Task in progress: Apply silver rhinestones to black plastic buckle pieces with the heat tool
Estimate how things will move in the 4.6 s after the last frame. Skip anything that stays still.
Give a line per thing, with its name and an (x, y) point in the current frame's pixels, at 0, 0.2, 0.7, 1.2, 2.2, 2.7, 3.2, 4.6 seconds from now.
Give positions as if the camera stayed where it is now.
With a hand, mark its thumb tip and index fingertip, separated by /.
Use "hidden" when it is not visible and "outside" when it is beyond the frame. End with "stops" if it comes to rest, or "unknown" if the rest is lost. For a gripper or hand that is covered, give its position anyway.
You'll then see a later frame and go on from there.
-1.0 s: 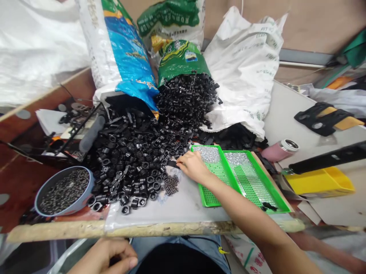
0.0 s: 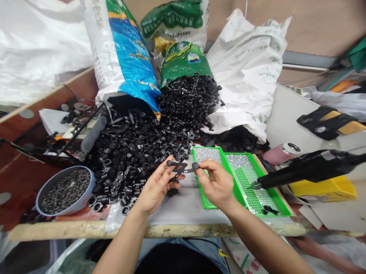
black plastic cross-arm linkage: (183, 167) (178, 174) (168, 175) (156, 180) (173, 186) (163, 180) (164, 183) (179, 190)
left hand: (170, 172)/(174, 156) (180, 181)/(173, 162) (168, 179)/(157, 159) (158, 177)/(157, 168) (175, 190)/(171, 179) (164, 180)/(159, 174) (166, 185)/(161, 174) (179, 193)/(177, 181)
right hand: (198, 171)/(196, 168) (194, 172)/(191, 172) (192, 184)/(180, 181) (182, 189)/(179, 191) (181, 191)/(181, 194) (184, 181)/(181, 181) (185, 189)/(180, 189) (185, 184)/(182, 187)

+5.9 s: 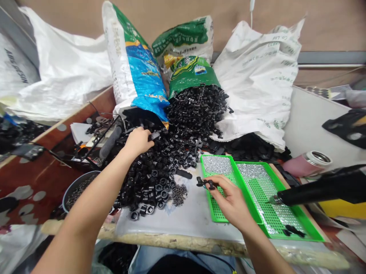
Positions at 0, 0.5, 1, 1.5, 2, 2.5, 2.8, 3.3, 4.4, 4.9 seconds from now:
black plastic cross-arm linkage: (206, 183) (200, 183) (200, 185) (199, 190) (199, 190) (198, 194) (196, 196) (198, 191) (202, 193) (204, 196)
black plastic buckle housing: (153, 136) (186, 194) (186, 195) (191, 187) (192, 186) (194, 188) (193, 189) (195, 187) (198, 188) (200, 192)
flat black plastic cover plate: hidden hidden hidden hidden hidden hidden hidden (230, 142) (200, 189) (202, 192)
left hand: (155, 143)/(153, 138) (186, 195)/(191, 177) (186, 192)/(193, 177) (192, 189)/(191, 169) (192, 187)/(191, 168) (198, 195)/(192, 174) (198, 191)/(194, 179) (201, 187)/(197, 175) (201, 183)/(202, 178) (202, 186)/(204, 177)
right hand: (208, 184)/(203, 184) (198, 179)/(196, 171) (195, 181)/(195, 174) (193, 184)/(199, 179) (195, 184)/(200, 180) (192, 187)/(198, 183) (204, 176)/(205, 170) (226, 142)/(225, 141) (197, 187)/(205, 178) (202, 185)/(206, 177)

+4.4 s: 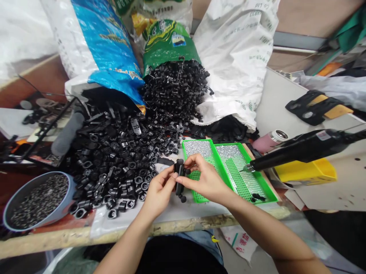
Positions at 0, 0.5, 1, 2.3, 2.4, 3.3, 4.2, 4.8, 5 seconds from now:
black electric screwdriver tool: (300, 148) (300, 148) (300, 148) (300, 148) (300, 148) (258, 158) (233, 170) (238, 166) (245, 157)
black plastic cross-arm linkage: (183, 183) (185, 185) (187, 183) (191, 195) (190, 200) (187, 189) (186, 188) stops
black plastic buckle housing: (178, 179) (181, 182) (181, 179) (185, 194) (185, 198) (187, 189) (186, 193) (186, 191) (185, 189)
flat black plastic cover plate: (181, 179) (183, 182) (183, 178) (185, 191) (185, 195) (188, 187) (187, 190) (187, 188) (187, 187)
left hand: (182, 173)/(183, 167) (182, 176)/(185, 166) (181, 178)/(182, 166) (182, 196)/(184, 183) (182, 199)/(187, 185) (193, 194)/(189, 180) (191, 194)/(190, 184) (190, 194)/(188, 185) (188, 188)/(186, 177)
right hand: (177, 178)/(185, 167) (183, 175)/(186, 166) (180, 166)/(184, 160) (198, 181)/(186, 177) (200, 185)/(189, 182) (223, 158)/(230, 153) (195, 173)/(201, 166) (197, 170)/(201, 162) (216, 155)/(221, 153)

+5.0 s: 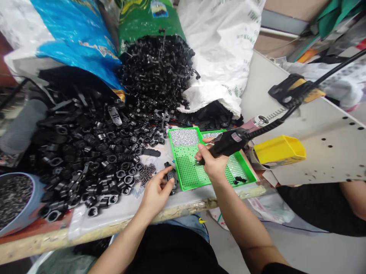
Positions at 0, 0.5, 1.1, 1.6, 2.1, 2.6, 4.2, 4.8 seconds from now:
black electric screwdriver tool: (228, 144) (227, 146) (226, 147) (228, 164) (207, 170) (229, 142) (257, 127) (295, 148)
black plastic cross-arm linkage: (171, 178) (172, 178) (172, 178) (171, 178) (172, 183) (174, 188) (166, 187) (132, 174)
black plastic buckle housing: (171, 180) (172, 179) (172, 179) (171, 179) (172, 179) (173, 185) (163, 184) (130, 171)
flat black plastic cover plate: (172, 178) (173, 177) (173, 177) (172, 176) (172, 176) (173, 183) (163, 181) (130, 168)
left hand: (173, 179)/(172, 168) (174, 178)/(172, 168) (175, 179)/(173, 169) (175, 179)/(174, 169) (175, 180)/(172, 166) (178, 179)/(174, 171) (167, 187)/(162, 168) (138, 176)/(122, 158)
right hand: (199, 144)/(205, 142) (200, 145)/(207, 144) (199, 146)/(206, 146) (189, 164)/(197, 157) (172, 175)/(178, 178) (200, 142)/(208, 141) (228, 137)/(265, 124) (146, 152)/(147, 152)

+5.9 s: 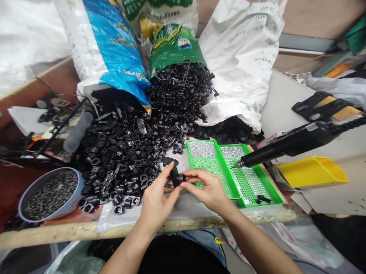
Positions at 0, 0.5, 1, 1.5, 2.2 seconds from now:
black electric screwdriver tool: (295, 142) (344, 144) (302, 168) (299, 169) (322, 178)
black plastic cross-arm linkage: (176, 172) (182, 180) (191, 186) stops
black plastic buckle housing: (174, 176) (182, 179) (191, 185) stops
black plastic ring socket: (180, 178) (187, 181) (192, 184) (193, 185) (194, 187)
left hand: (180, 185)/(173, 163) (191, 187)/(187, 177) (197, 190)/(191, 179) (199, 191)/(192, 179) (198, 193)/(194, 181)
right hand: (183, 183)/(182, 175) (296, 149)/(351, 150) (259, 160)/(264, 161) (258, 161)/(263, 162) (268, 163)/(276, 164)

